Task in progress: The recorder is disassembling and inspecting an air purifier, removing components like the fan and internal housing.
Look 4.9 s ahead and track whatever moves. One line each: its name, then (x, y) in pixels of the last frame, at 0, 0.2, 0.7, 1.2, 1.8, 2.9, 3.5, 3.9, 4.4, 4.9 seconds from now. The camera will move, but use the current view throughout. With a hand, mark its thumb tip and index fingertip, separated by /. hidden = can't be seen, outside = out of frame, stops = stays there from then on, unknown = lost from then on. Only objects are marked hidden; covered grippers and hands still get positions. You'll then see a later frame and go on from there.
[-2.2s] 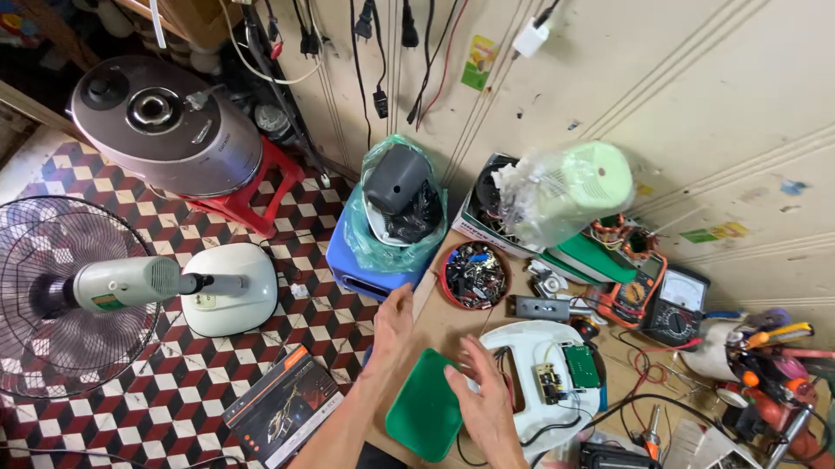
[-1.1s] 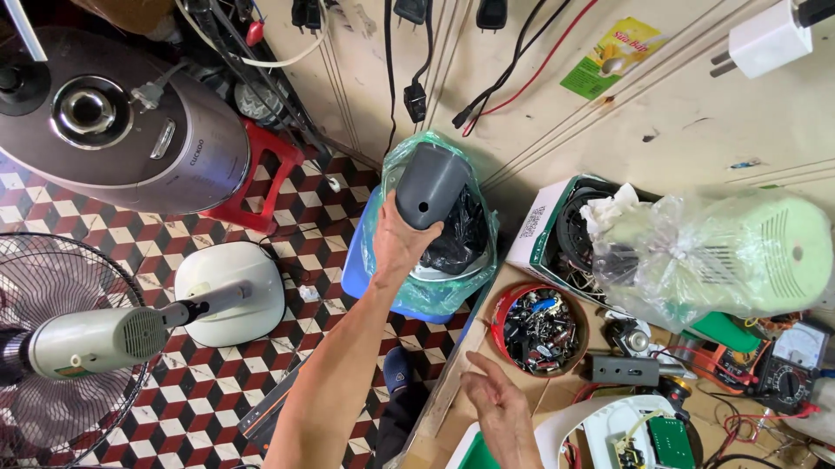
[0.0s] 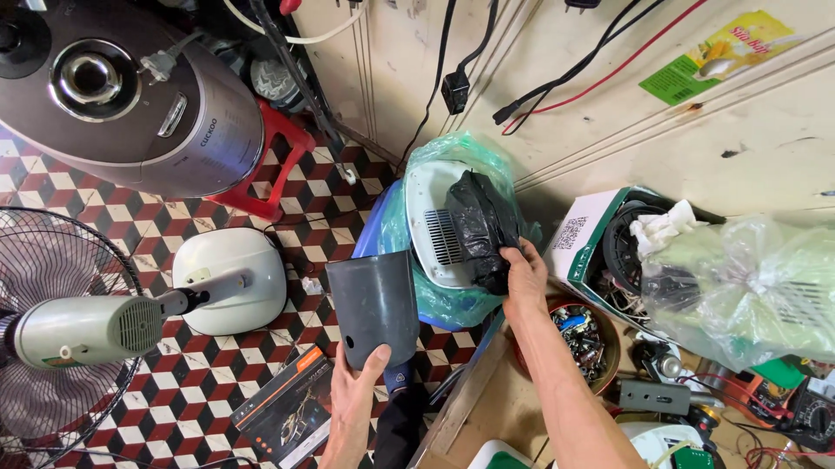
dark gray plastic tank: (373, 307) (357, 308) (340, 318) (398, 293) (459, 240) stops
white vented housing cover: (437, 224) (437, 224) (435, 230) (435, 229) (440, 245) (426, 253) (414, 242) (409, 255) (384, 254) (391, 283)
black slatted grille: hidden hidden hidden hidden hidden (395, 258) (404, 256) (383, 269) (370, 276) (404, 296)
black plastic bag: (484, 228) (488, 231) (487, 272) stops
translucent green plastic bag: (450, 280) (450, 280) (450, 280) (450, 280) (412, 239) (402, 266) (386, 254) stops
left hand: (383, 347)/(362, 337) (372, 349)/(350, 342) (357, 357)/(339, 346) (416, 333)/(372, 305) (429, 278)/(422, 267) (370, 286)/(364, 266) (393, 247)/(394, 231) (367, 277)/(364, 262) (357, 276)/(348, 265) (409, 347)/(429, 332)
right hand: (505, 251)/(507, 236) (509, 252)/(513, 238) (434, 273)/(441, 256) (471, 292)/(469, 272) (456, 306)/(457, 287) (452, 302)/(459, 303) (449, 305)/(456, 306) (450, 307)/(455, 305) (450, 319)/(448, 316) (449, 329)/(451, 325)

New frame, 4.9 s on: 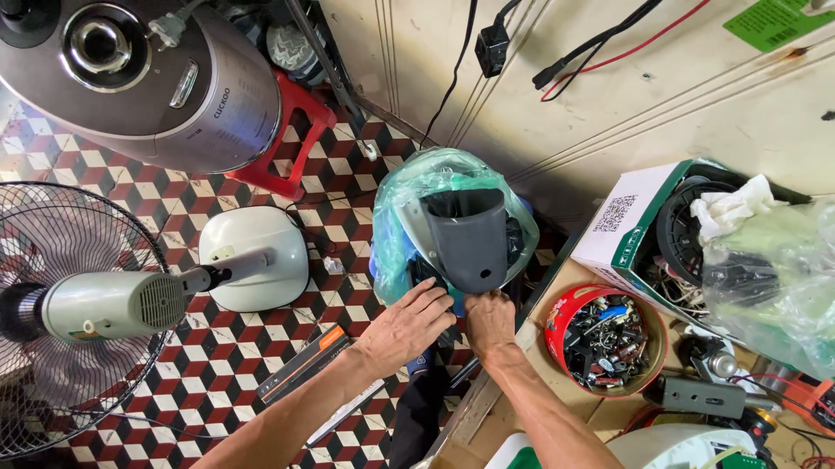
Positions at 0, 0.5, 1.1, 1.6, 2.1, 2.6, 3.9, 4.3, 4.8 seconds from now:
dark gray plastic tank: (467, 238) (467, 238) (457, 258) (505, 229) (509, 228) (461, 225) stops
white vented housing cover: (417, 232) (417, 232) (417, 232) (417, 232) (417, 232) (417, 232) (410, 278) (424, 263) (437, 268)
black slatted grille: (425, 276) (409, 290) (352, 285) (385, 315) (442, 322) (459, 274) (490, 264) (477, 287) (475, 289)
left hand: (429, 329)/(451, 314) (388, 313)/(394, 286) (328, 305)/(316, 285) (347, 286)/(363, 289) (407, 268)/(413, 280) (378, 265)/(427, 265) (391, 255)/(387, 240) (420, 261)/(412, 234) (416, 267)/(407, 231)
right hand: (470, 312)/(473, 308) (479, 308)/(476, 286) (428, 302)/(427, 258) (494, 254)/(516, 244) (503, 258)/(507, 246) (480, 268)/(489, 249) (521, 255)/(527, 245) (502, 280)/(507, 266) (501, 282)/(507, 266)

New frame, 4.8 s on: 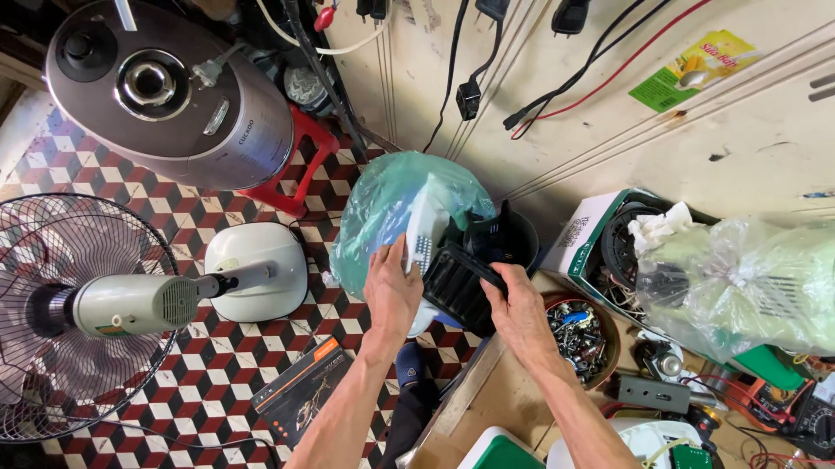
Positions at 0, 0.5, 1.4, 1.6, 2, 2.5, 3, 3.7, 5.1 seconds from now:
white vented housing cover: (423, 237) (391, 383) outside outside outside outside outside outside outside
black slatted grille: (463, 287) (435, 288) (522, 353) (680, 458) outside outside outside outside outside
left hand: (411, 267)/(403, 235) (371, 368)/(359, 335) (298, 413)/(300, 378) (325, 443)/(329, 402) outside outside outside outside outside
right hand: (485, 280)/(491, 266) (455, 291)/(454, 267) (553, 363)/(552, 334) outside/(717, 458) outside outside outside outside outside

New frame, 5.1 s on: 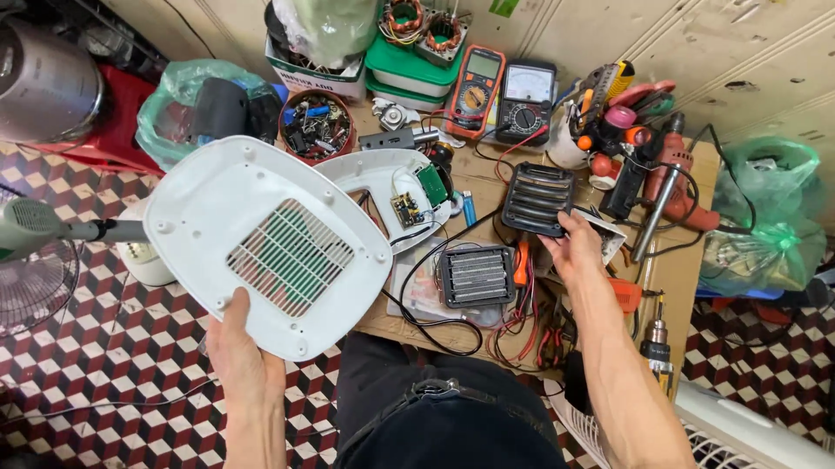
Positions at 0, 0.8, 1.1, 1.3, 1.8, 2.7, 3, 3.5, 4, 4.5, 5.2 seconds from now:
white vented housing cover: (270, 248) (372, 259) (368, 262) (369, 264) (347, 268) (268, 263) (283, 254) (287, 256) (285, 263) stops
black slatted grille: (538, 199) (517, 201) (512, 200) (513, 199) (514, 197) (562, 208) (590, 248) (623, 279) (623, 254) (620, 233) (507, 301)
orange-handled screwdriver: (522, 263) (522, 263) (522, 263) (522, 263) (522, 263) (522, 263) (522, 263) (522, 263) (522, 263) (550, 268) (540, 250)
left hand: (242, 294)/(238, 271) (325, 294)/(328, 272) (326, 297)/(325, 275) (330, 297)/(328, 276) (313, 304)/(312, 282) (237, 281)/(236, 270) (250, 265)/(252, 260) (239, 259)/(234, 259) (281, 280)/(267, 267) (566, 292)/(566, 268) (501, 319)/(501, 297)
right hand: (562, 213)/(558, 204) (540, 207)/(542, 200) (532, 208)/(534, 200) (531, 210)/(534, 201) (534, 208)/(536, 197) (587, 238)/(591, 225) (610, 285)/(615, 270) (623, 321)/(640, 307) (648, 290)/(651, 281) (661, 261)/(645, 254) (553, 301)/(534, 284)

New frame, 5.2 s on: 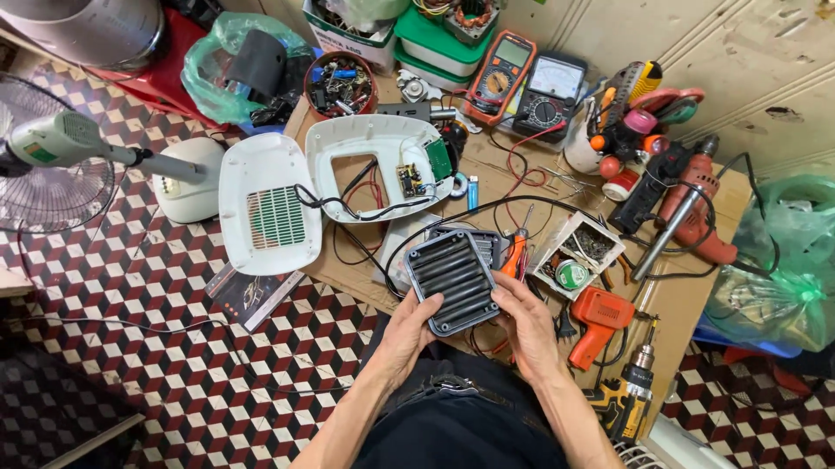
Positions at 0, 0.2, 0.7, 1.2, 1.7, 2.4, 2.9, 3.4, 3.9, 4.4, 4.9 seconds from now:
black slatted grille: (453, 281) (445, 278) (461, 273) (446, 300) (373, 303) (380, 322) (379, 323) (377, 312) (390, 281) (334, 283) (334, 279)
black fan and heatsink module: (480, 244) (480, 244) (480, 244) (480, 244) (455, 262) (463, 261) (462, 258) (470, 254) (476, 259) (485, 248) (480, 254)
left hand: (437, 294)/(449, 277) (432, 293)/(440, 277) (431, 309)/(443, 268) (437, 339)/(427, 291) (357, 310)/(363, 303) (363, 324)/(372, 318) (363, 324)/(370, 316) (365, 310)/(370, 308) (378, 282)/(383, 272) (316, 286)/(326, 281) (322, 280)/(328, 274)
right hand: (498, 293)/(488, 275) (491, 287)/(481, 271) (511, 266)/(482, 257) (465, 295)/(453, 279) (454, 300)/(459, 238) (455, 296)/(445, 247) (457, 292)/(444, 244) (447, 282)/(459, 257) (477, 268)/(472, 252) (489, 256)/(478, 241) (481, 263)/(475, 250)

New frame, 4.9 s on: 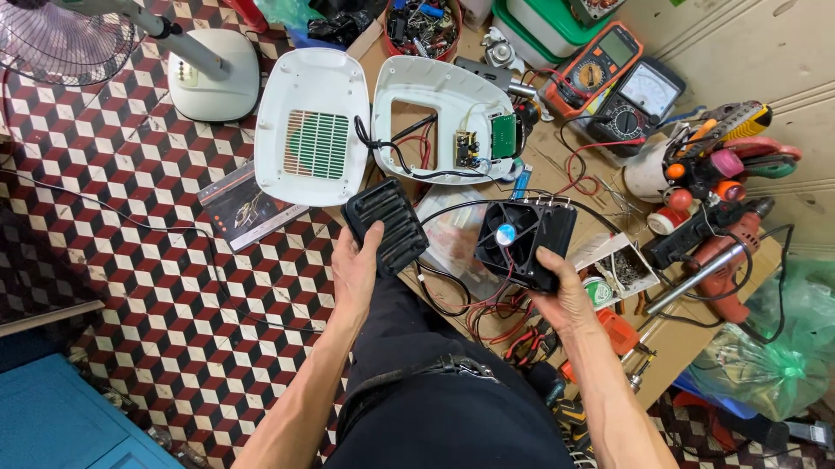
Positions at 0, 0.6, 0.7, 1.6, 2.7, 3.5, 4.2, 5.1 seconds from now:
black slatted grille: (385, 227) (444, 225) (438, 227) (452, 228) (471, 247) (469, 246) (464, 242) (461, 232)
black fan and heatsink module: (526, 242) (516, 241) (518, 242) (513, 233) (516, 249) (516, 245) (510, 245) (503, 231)
left hand: (375, 225)/(377, 220) (445, 220)/(432, 206) (433, 217)/(429, 210) (455, 235)/(439, 215) (480, 264)/(463, 225) (486, 265)/(447, 197) (482, 251)/(441, 195) (469, 231)/(443, 198)
right hand: (544, 254)/(532, 238) (509, 254)/(508, 240) (515, 252)/(514, 240) (490, 256)/(508, 230) (503, 267)/(496, 246) (501, 256)/(495, 243) (503, 251)/(489, 241) (490, 237)/(487, 229)

